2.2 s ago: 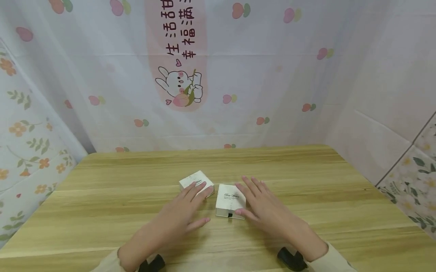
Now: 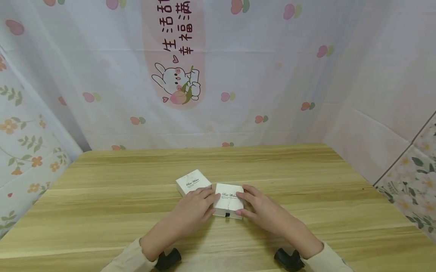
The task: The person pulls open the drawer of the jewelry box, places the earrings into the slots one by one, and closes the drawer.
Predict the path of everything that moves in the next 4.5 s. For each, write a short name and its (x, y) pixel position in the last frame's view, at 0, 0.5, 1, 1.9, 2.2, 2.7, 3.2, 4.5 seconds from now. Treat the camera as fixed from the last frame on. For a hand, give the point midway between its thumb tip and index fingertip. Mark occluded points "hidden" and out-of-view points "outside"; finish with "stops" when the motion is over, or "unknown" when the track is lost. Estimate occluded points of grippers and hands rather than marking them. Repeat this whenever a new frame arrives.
white jewelry box sleeve: (229, 199) (228, 198) (228, 198) (227, 199) (227, 201) (226, 203) (226, 207) (226, 209)
black-lined jewelry box drawer: (228, 213) (228, 213) (228, 213) (227, 214) (226, 216) (226, 218) (226, 223) (227, 226)
left hand: (220, 203) (219, 204) (219, 204) (217, 205) (216, 207) (215, 209) (213, 212) (222, 212)
right hand: (239, 203) (239, 204) (239, 204) (239, 205) (238, 206) (238, 208) (239, 212) (239, 215)

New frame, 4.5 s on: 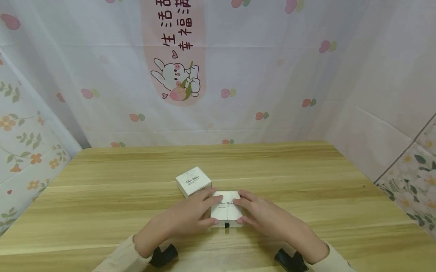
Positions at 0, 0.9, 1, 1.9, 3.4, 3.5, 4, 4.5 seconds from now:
white jewelry box sleeve: (226, 207) (224, 207) (224, 208) (224, 213) (220, 216) (220, 216) (212, 216) (202, 216)
black-lined jewelry box drawer: (227, 224) (228, 224) (228, 224) hidden (234, 219) (234, 219) (226, 217) (217, 217)
left hand: (222, 210) (222, 212) (222, 213) (217, 224) (222, 218) (222, 218) (214, 218) (204, 218)
right hand: (239, 213) (233, 213) (233, 214) (227, 225) (230, 219) (230, 219) (223, 218) (213, 216)

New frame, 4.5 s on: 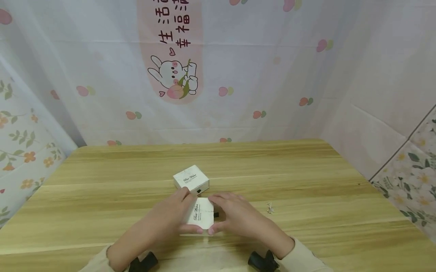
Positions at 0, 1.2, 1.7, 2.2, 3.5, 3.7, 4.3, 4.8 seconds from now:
white jewelry box sleeve: (200, 215) (190, 216) (190, 217) (190, 217) (192, 220) stops
black-lined jewelry box drawer: (215, 215) (203, 216) (203, 217) (203, 217) hidden hidden hidden (204, 217)
left hand: (202, 217) (189, 219) (189, 220) (188, 220) (207, 217) stops
right hand: (210, 215) (199, 217) (199, 217) (204, 212) (206, 220) stops

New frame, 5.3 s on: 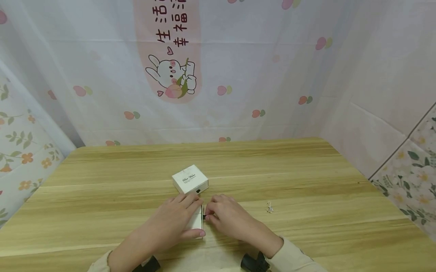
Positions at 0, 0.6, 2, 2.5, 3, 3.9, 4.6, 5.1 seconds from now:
right hand: (209, 220) (214, 219) (210, 211) (203, 215) (205, 217) (202, 216) (205, 216) (208, 217)

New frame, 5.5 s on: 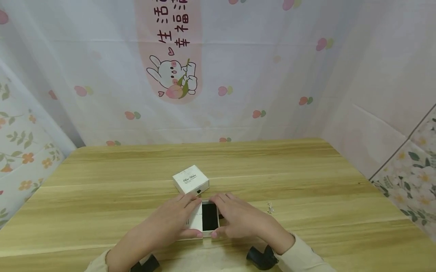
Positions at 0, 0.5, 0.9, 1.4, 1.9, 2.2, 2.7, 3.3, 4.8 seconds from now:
black-lined jewelry box drawer: (210, 218) (211, 218) (212, 218) (213, 217) (215, 217) (215, 217) (217, 217) (221, 217) (221, 216)
left hand: (204, 219) (204, 219) (204, 218) (204, 218) (204, 218) (204, 218) (204, 218) (204, 218) (217, 216)
right hand: (212, 217) (214, 218) (216, 217) (219, 217) (222, 217) (224, 217) (227, 218) (231, 219) (231, 218)

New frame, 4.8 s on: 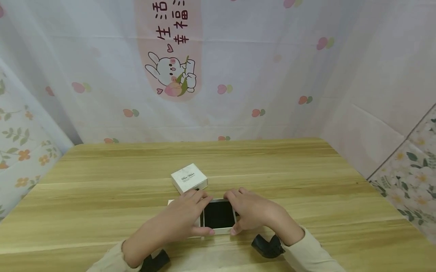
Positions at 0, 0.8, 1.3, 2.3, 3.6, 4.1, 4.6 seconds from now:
right hand: (229, 217) (229, 216) (230, 216) (261, 198) (271, 204) (271, 204) (274, 203)

